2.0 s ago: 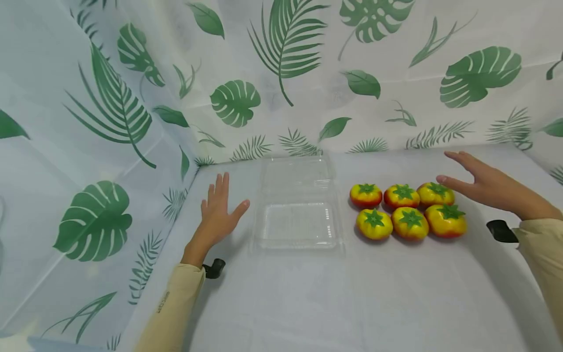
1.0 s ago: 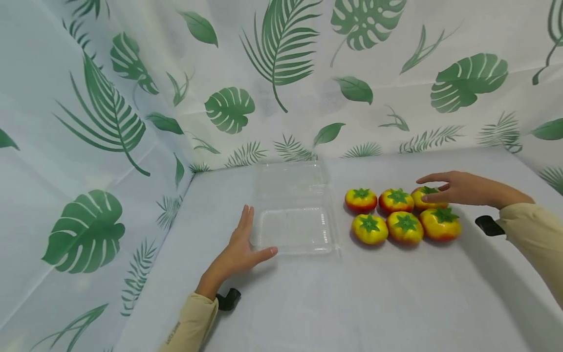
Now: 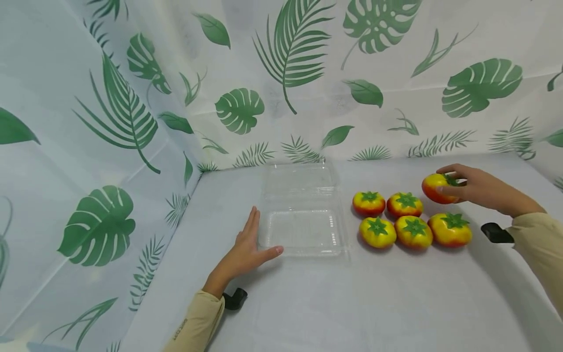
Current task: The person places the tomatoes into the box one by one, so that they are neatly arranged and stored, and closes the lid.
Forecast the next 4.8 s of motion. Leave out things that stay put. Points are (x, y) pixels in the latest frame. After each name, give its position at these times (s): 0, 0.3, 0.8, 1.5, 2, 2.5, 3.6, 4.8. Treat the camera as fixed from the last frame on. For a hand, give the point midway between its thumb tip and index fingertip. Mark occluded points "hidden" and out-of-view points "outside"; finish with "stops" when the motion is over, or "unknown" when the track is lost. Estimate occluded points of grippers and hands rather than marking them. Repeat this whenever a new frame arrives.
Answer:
yellow-red tomato: (439, 188) (424, 180) (384, 170) (311, 184) (278, 198) (273, 210) stops
right hand: (444, 182) (431, 172) (390, 162) (319, 179) (285, 194) (281, 206) (282, 203) (330, 186)

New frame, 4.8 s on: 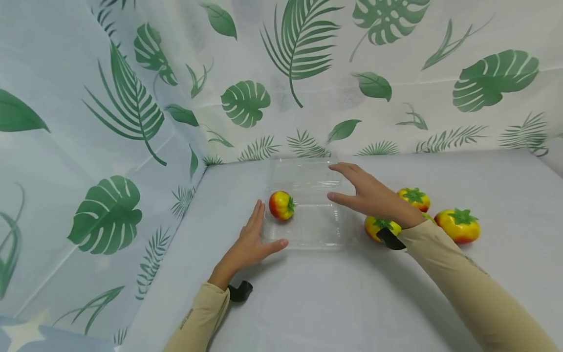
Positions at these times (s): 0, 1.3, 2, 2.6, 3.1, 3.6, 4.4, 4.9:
yellow-red tomato: (457, 226) (457, 226) (454, 225) (465, 219) (466, 204) (442, 194) (366, 192) (316, 198)
right hand: (337, 181) (440, 200) (451, 221) (463, 215) (468, 199) (442, 188) (368, 190) (321, 198)

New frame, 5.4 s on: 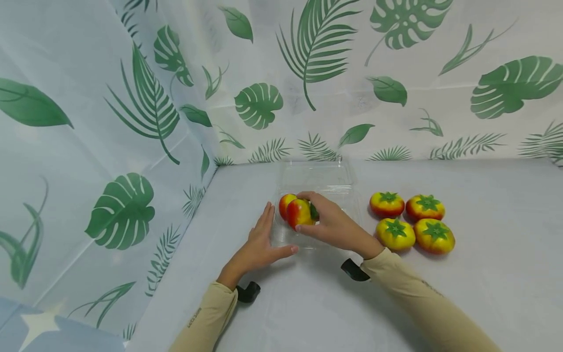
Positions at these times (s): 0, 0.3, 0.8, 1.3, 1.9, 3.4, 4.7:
yellow-red tomato: (301, 214) (294, 223) (291, 227) stops
right hand: (306, 212) (299, 221) (296, 224) (295, 225) (295, 225) (353, 177) (446, 185)

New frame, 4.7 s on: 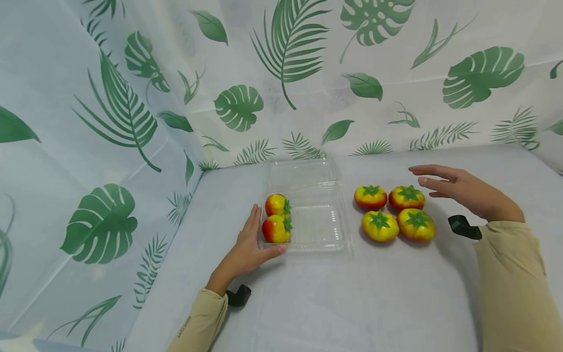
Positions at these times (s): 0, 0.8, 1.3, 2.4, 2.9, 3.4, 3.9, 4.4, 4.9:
yellow-red tomato: (406, 198) (409, 196) (413, 194) (413, 175) (371, 174) (330, 177) (311, 185) (304, 202) (301, 206)
right hand: (423, 176) (417, 191) (423, 191) (420, 166) (379, 167) (339, 172) (320, 184) (310, 199) (308, 204)

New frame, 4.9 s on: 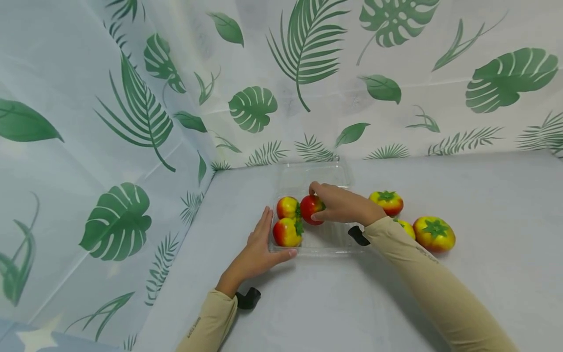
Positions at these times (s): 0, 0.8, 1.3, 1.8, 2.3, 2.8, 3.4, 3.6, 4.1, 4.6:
right hand: (320, 208) (319, 205) (322, 203) (325, 202) (343, 196) (375, 199) (413, 213) (422, 216) (427, 228) (431, 229)

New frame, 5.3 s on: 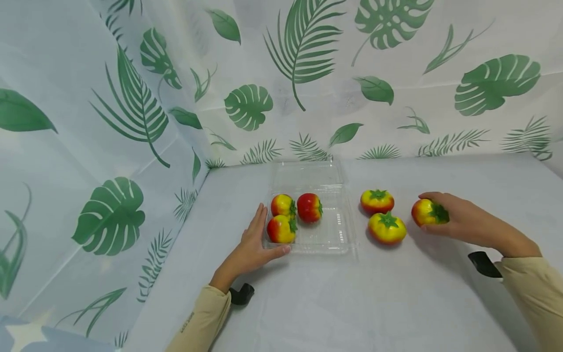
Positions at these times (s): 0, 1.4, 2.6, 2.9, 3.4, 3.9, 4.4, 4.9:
yellow-red tomato: (429, 213) (339, 207) (310, 227) stops
right hand: (428, 214) (344, 208) (312, 229) (311, 229) (310, 232) (314, 224) (341, 191) (383, 176)

